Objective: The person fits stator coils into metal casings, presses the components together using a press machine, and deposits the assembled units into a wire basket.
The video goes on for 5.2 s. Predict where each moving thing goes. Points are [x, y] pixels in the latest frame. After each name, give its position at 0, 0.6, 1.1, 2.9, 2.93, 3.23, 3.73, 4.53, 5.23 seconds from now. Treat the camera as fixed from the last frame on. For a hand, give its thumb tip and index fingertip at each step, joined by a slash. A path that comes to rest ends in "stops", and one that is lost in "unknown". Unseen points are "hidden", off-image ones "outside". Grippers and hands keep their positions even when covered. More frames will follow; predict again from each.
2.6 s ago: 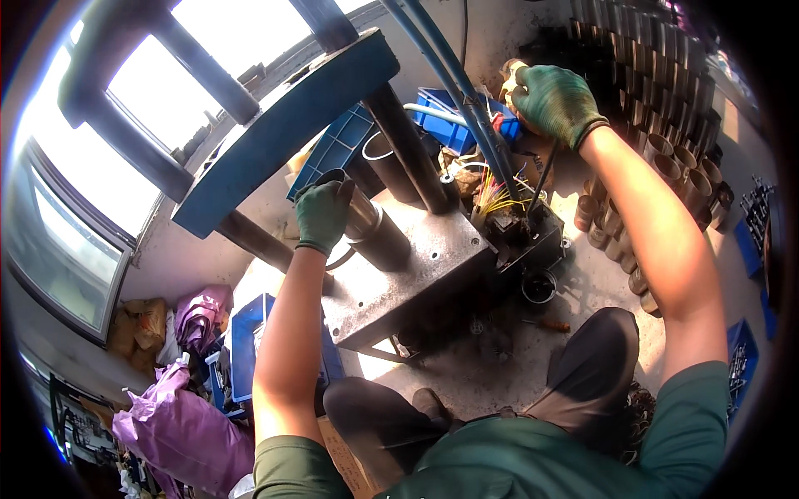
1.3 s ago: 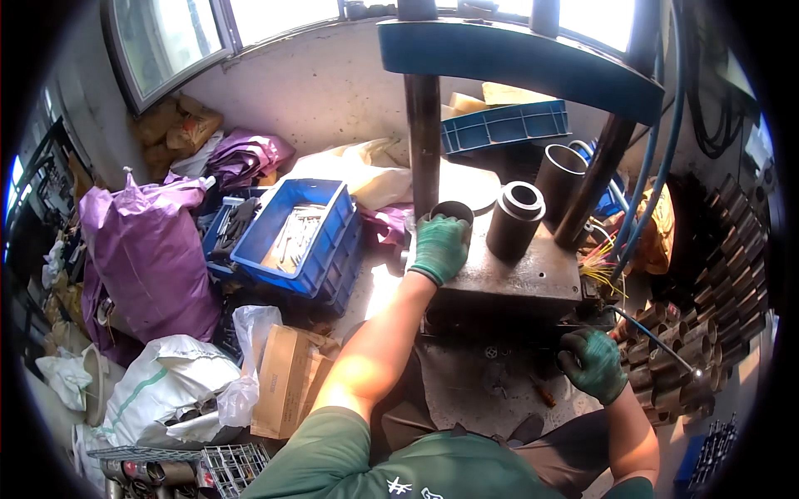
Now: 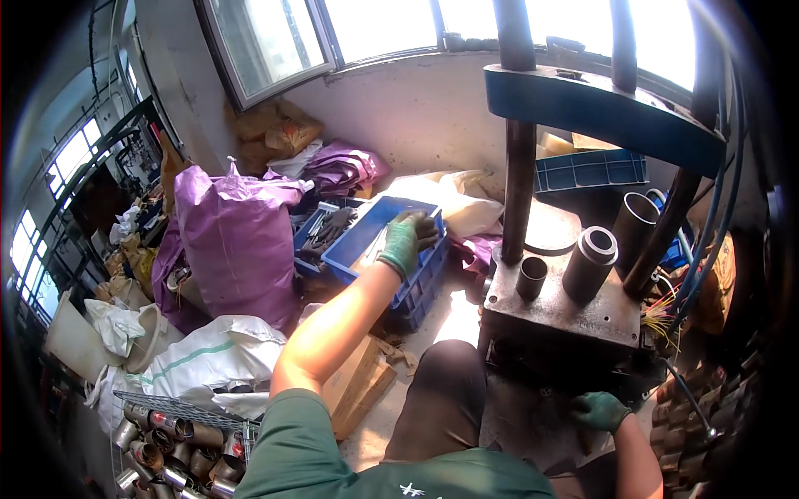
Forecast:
wide thick-walled steel sleeve: [587, 271] [587, 271] [578, 271] [613, 308] [612, 308] [617, 310] [617, 311] [614, 302] [610, 288]
narrow thick-walled steel cylinder: [598, 245] [598, 245] [596, 248] [645, 319] [644, 321] [655, 339] [657, 346] [655, 335] [652, 322]
left hand: [417, 211]/[421, 210] [543, 274]/[543, 270] [553, 270]/[549, 262] [558, 307]/[565, 294] [554, 310]/[561, 297] [613, 332]/[626, 309] [628, 330]/[639, 303] [628, 320]/[636, 298] [597, 278]/[603, 261]
right hand: [571, 416]/[574, 407] [595, 294]/[601, 268] [591, 265]/[603, 238] [648, 303]/[656, 298] [651, 304]/[657, 299] [673, 324]/[672, 320] [678, 342]/[673, 341] [664, 319]/[659, 316] [669, 315]/[676, 309]

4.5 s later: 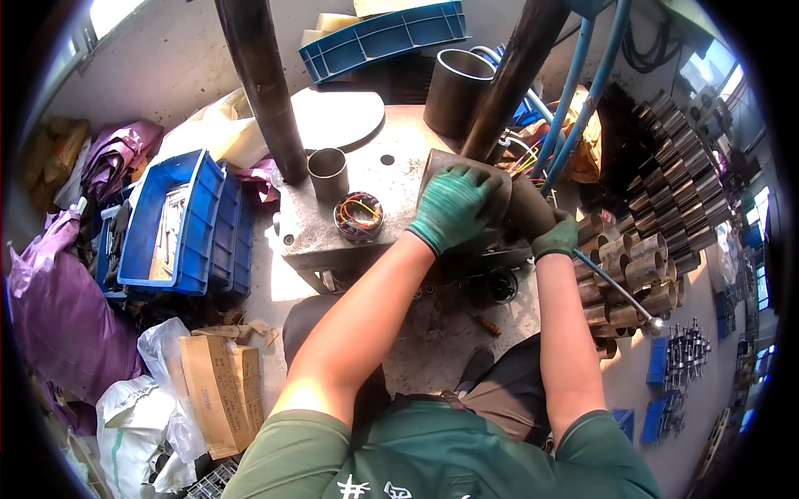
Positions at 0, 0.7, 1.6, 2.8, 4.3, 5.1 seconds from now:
wide thick-walled steel sleeve: [466, 187] [456, 174] [407, 154] stops
narrow thick-walled steel cylinder: [531, 208] [523, 198] [489, 177] stops
stator coil with colored wires: [358, 216] [358, 216] [360, 216] [485, 250] [266, 356] hidden
left hand: [493, 207]/[497, 179] [432, 167]/[434, 144] [358, 242]/[361, 209] [449, 283]/[469, 263] [247, 344]/[258, 344] [247, 329]/[247, 326]
right hand: [538, 190]/[530, 188] [545, 188]/[552, 180] [514, 198]/[516, 175] [488, 271]/[490, 220] [488, 253]/[474, 227] [490, 246]/[480, 224]

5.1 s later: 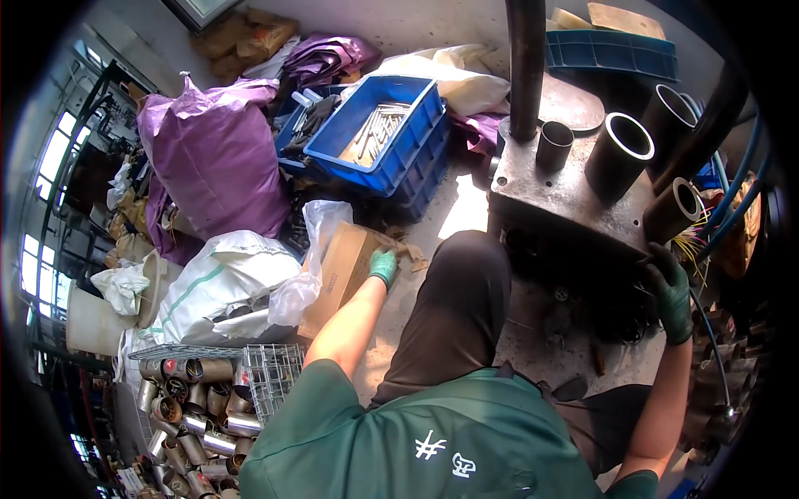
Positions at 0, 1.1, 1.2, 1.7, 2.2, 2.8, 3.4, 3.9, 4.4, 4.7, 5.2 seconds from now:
shiny metal casing with wired stator: hidden hidden hidden hidden hidden hidden hidden hidden [210, 372] [375, 259] [638, 263]
left hand: [392, 249]/[392, 247] [323, 346]/[323, 348] [351, 342]/[349, 344] [376, 352]/[373, 351] [389, 353]/[384, 354] [334, 356]/[331, 354] [226, 433]/[223, 436] [241, 432]/[234, 432] [224, 389]/[214, 391] [369, 299]/[339, 285] [615, 242]/[618, 246]
right hand: [648, 265]/[646, 243] [604, 285]/[601, 273] [604, 287]/[602, 275] [591, 297]/[595, 286] [602, 317]/[606, 303] [596, 289]/[596, 275] [600, 297]/[596, 282] [596, 284]/[587, 279] [585, 299]/[579, 269] [606, 304]/[585, 255] [623, 309]/[679, 267]

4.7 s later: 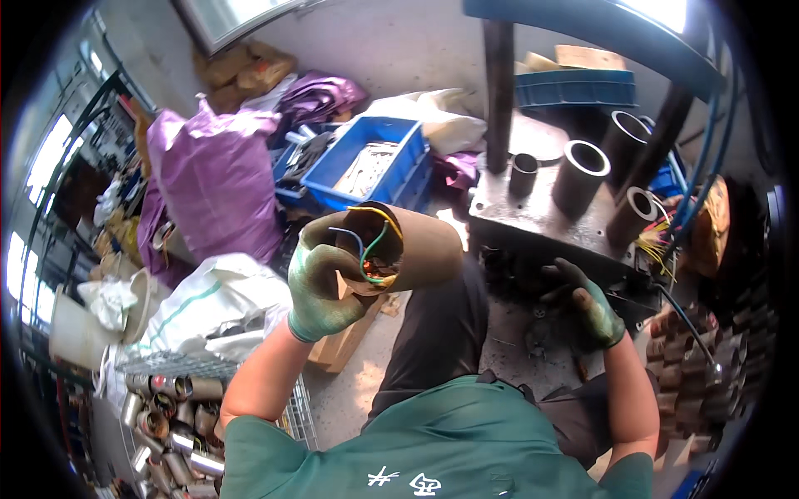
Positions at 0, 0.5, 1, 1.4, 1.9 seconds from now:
shiny metal casing with wired stator: [393, 249] [607, 266] [644, 218] [619, 153] [597, 144]
left hand: [386, 283]/[365, 267] [584, 249]/[589, 255] [597, 292]/[600, 281] [569, 345]/[578, 335] [566, 354]/[576, 345]
right hand: [578, 294]/[559, 262] [597, 305]/[644, 264] [673, 230]/[654, 219] [632, 145]/[646, 129] [589, 117]/[609, 104]

